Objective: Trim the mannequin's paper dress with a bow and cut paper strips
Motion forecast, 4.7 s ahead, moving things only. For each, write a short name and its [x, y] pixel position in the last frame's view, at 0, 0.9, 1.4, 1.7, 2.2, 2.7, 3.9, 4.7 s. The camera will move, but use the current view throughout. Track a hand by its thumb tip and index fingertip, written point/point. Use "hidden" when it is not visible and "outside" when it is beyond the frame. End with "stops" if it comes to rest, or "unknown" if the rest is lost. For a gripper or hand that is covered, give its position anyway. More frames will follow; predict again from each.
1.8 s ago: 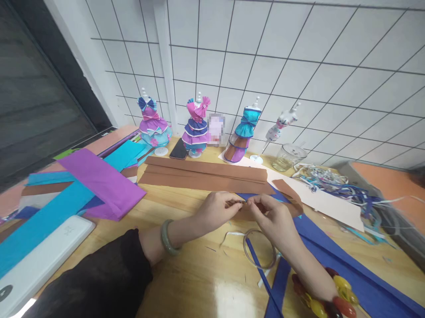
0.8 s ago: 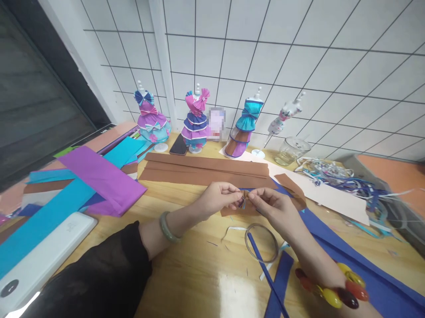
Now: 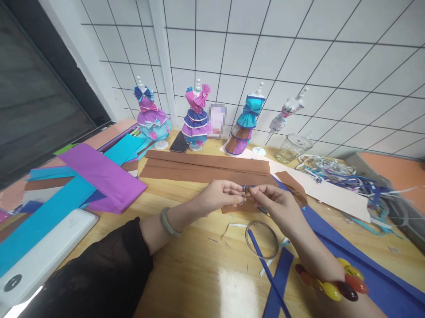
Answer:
left hand: [248, 201]/[245, 192] [244, 191]/[239, 186] [244, 194]/[242, 186] [247, 199]/[246, 192] [247, 199]/[245, 190] [244, 196]/[246, 188] [245, 194]/[241, 193] [251, 197]/[246, 202]
right hand: [252, 189]/[251, 196] [249, 192]/[251, 201] [247, 193]/[246, 201] [248, 193]/[248, 202] [245, 195]/[245, 201] [245, 194]/[244, 198] [248, 189]/[249, 197] [248, 190]/[248, 196]

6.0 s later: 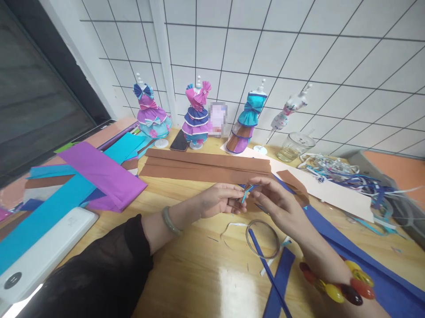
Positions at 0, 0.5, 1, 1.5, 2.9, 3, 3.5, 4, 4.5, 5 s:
left hand: [247, 195]/[247, 201] [243, 198]/[247, 207] [245, 191]/[246, 210] [251, 198]/[248, 199] [248, 193]/[246, 196] [248, 193]/[245, 197] [245, 193]/[242, 199] [245, 187]/[245, 199] [248, 193]/[245, 196] [245, 192]/[242, 198]
right hand: [254, 193]/[250, 182] [253, 199]/[249, 201] [253, 194]/[250, 197] [252, 189]/[251, 195] [248, 193]/[248, 183] [248, 193]/[247, 184] [248, 194]/[247, 183] [248, 192]/[248, 184] [250, 191]/[249, 183] [248, 192]/[245, 189]

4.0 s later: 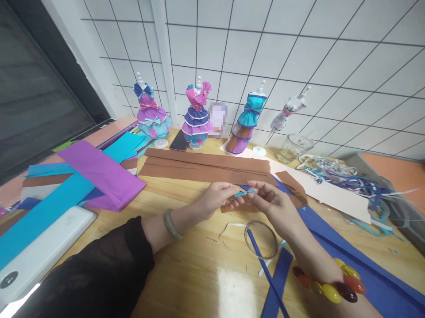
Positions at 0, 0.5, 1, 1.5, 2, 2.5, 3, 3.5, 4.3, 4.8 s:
left hand: [244, 187]/[244, 199] [247, 193]/[244, 196] [244, 192]/[241, 198] [243, 190]/[239, 194] [242, 191]/[238, 195] [241, 191]/[238, 196] [241, 192]/[237, 196] [246, 198]/[243, 194] [239, 197]/[239, 188] [238, 198]/[239, 187]
right hand: [247, 193]/[247, 185] [249, 191]/[248, 183] [247, 192]/[244, 189] [245, 195]/[241, 198] [244, 199]/[236, 202] [245, 202]/[237, 201] [246, 200]/[239, 200] [247, 200]/[243, 204] stops

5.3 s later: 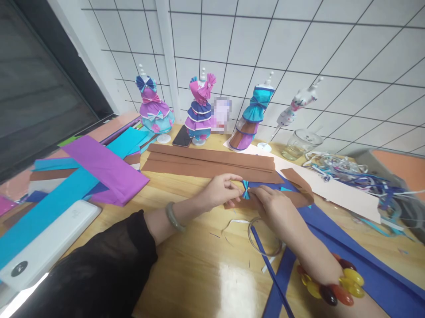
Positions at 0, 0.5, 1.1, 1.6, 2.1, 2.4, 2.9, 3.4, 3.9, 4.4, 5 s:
left hand: [244, 194]/[243, 181] [247, 197]/[244, 182] [248, 199]/[246, 191] [249, 198]/[248, 191] [243, 192]/[243, 183] [245, 191]/[244, 184] [245, 193]/[244, 183] [247, 196]/[246, 186] [244, 186]/[242, 176] stops
right hand: [253, 196]/[248, 196] [252, 196]/[249, 196] [253, 196]/[250, 197] [257, 197]/[252, 200] [251, 196]/[245, 189] [247, 195]/[247, 182] [250, 193]/[249, 179] [248, 196]/[249, 181] [249, 194]/[250, 179] [253, 187]/[251, 180] [253, 190]/[252, 188]

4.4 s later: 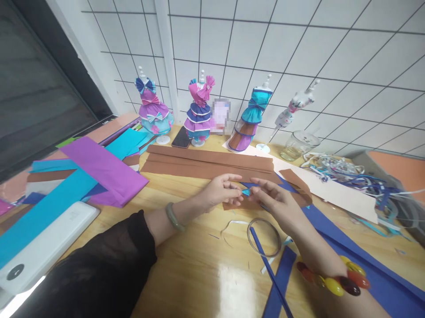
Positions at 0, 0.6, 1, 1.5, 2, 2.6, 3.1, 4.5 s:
left hand: [244, 193]/[242, 179] [242, 190]/[240, 177] [245, 193]/[243, 180] [241, 181]/[241, 179] [245, 192]/[242, 179] [249, 199]/[245, 182] [247, 196]/[244, 181] [247, 194]/[244, 179]
right hand: [252, 188]/[250, 181] [251, 191]/[251, 189] [247, 194]/[245, 188] [250, 192]/[249, 186] [250, 192]/[245, 188] [250, 192]/[248, 198] stops

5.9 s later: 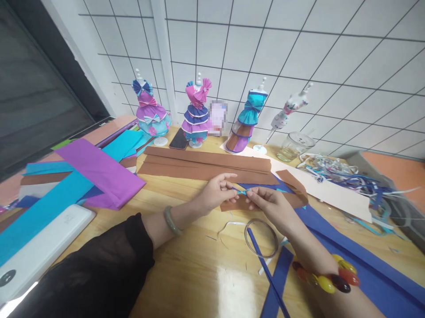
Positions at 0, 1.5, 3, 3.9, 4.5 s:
right hand: [246, 191]/[246, 200] [242, 197]/[242, 182] [245, 192]/[242, 196] [243, 192]/[241, 188] [243, 194]/[243, 183]

